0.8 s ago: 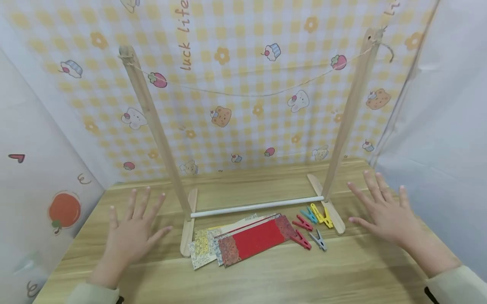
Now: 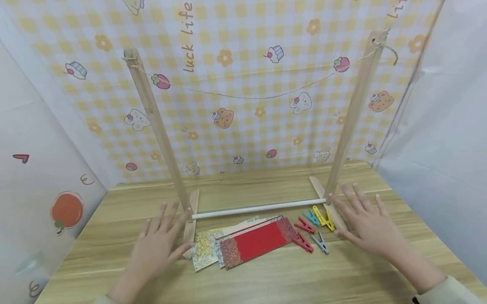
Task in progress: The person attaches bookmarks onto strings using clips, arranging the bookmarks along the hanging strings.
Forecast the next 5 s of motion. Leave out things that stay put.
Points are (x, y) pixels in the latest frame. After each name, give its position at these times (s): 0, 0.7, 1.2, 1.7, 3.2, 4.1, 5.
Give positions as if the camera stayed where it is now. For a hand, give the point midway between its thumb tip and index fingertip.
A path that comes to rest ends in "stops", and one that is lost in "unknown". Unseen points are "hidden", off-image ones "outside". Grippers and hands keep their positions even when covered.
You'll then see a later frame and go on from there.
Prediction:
red bookmark with patterned ends: (259, 241) (259, 241) (259, 241) (259, 241) (264, 239) (261, 244) (261, 231)
red plastic clip: (303, 242) (303, 242) (303, 242) (303, 242) (302, 234) (307, 219) (310, 210)
left hand: (187, 228) (202, 233) (218, 237) (232, 251) (236, 247) (239, 248) (237, 237)
right hand: (331, 214) (310, 226) (299, 235) (295, 240) (304, 242) (300, 217) (304, 210)

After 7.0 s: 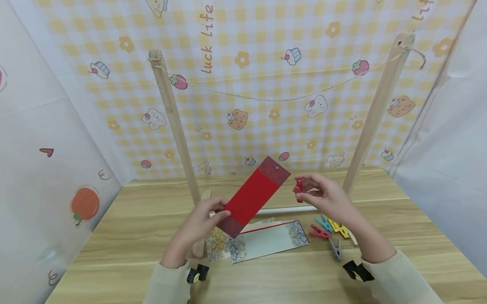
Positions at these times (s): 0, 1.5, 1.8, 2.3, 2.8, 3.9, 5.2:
red bookmark with patterned ends: (253, 196) (223, 172) (219, 168) (209, 154) (194, 142) (201, 138) (199, 141)
red plastic clip: (299, 189) (255, 141) (247, 127) (233, 106) (215, 82) (201, 70) (198, 90)
left hand: (228, 215) (204, 197) (201, 195) (192, 183) (183, 172) (189, 168) (189, 169)
right hand: (294, 188) (250, 136) (241, 122) (227, 101) (210, 67) (195, 59) (197, 75)

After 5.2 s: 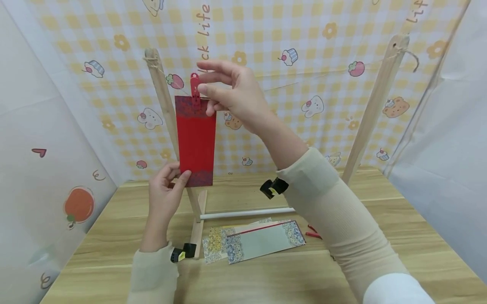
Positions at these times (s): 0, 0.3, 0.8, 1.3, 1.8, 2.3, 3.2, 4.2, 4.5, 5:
light blue plastic clip: hidden hidden hidden (321, 223) (321, 223) (321, 223) (322, 225) (331, 234) (332, 235) (327, 229)
left hand: (185, 170) (185, 176) (184, 186) (200, 193) (228, 203) (246, 216) (253, 239) (251, 246) stops
right hand: (193, 75) (201, 77) (232, 104) (269, 148) (297, 179) (312, 202) (311, 218) (317, 229) (317, 229) (316, 224)

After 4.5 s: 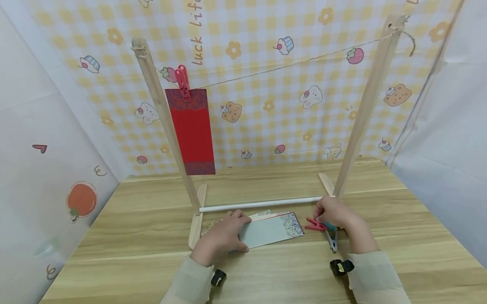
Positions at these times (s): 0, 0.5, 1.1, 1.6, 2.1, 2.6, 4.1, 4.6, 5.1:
pale green bookmark with blue patterned ends: (266, 231) (265, 231) (265, 230) (264, 231) (264, 232) (262, 226) (252, 200) (247, 188) (237, 174)
light blue plastic clip: (329, 226) (323, 220) (318, 210) (316, 206) (313, 198) (310, 192) (301, 176) (290, 162) (274, 142)
left hand: (248, 238) (248, 237) (249, 235) (249, 231) (248, 229) (245, 228) (230, 209) (224, 199) (215, 189)
right hand: (315, 221) (315, 216) (311, 204) (310, 200) (305, 190) (304, 185) (296, 173) (286, 160) (269, 138)

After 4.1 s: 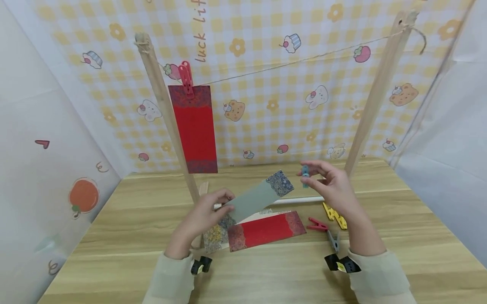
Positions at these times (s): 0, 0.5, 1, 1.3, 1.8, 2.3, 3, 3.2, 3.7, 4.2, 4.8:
pale green bookmark with blue patterned ends: (255, 199) (250, 187) (240, 173) (237, 164) (229, 152) (223, 142) (218, 137) stops
light blue plastic clip: (305, 176) (295, 162) (279, 141) (267, 122) (240, 99) (221, 72) (218, 65) (217, 65) (220, 74) (221, 80) (217, 85)
left hand: (232, 208) (226, 197) (217, 187) (213, 181) (207, 173) (203, 165) (201, 160) (202, 159) (203, 158) stops
right hand: (299, 172) (289, 159) (273, 136) (262, 114) (234, 92) (214, 61) (211, 49) (210, 49) (211, 58) (212, 64) (206, 70)

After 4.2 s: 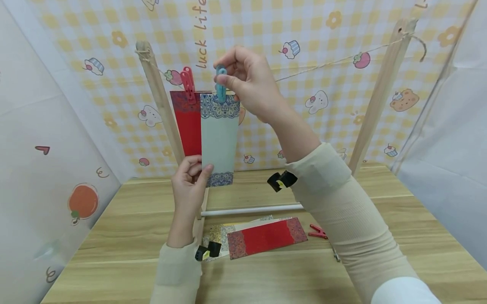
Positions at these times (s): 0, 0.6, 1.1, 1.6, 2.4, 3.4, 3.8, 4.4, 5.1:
left hand: (205, 163) (207, 163) (207, 166) (206, 173) (223, 196) (252, 225) (251, 231) (251, 237) (253, 245)
right hand: (212, 71) (207, 77) (211, 81) (227, 90) (288, 169) (309, 215) (310, 228) (312, 237) (320, 242)

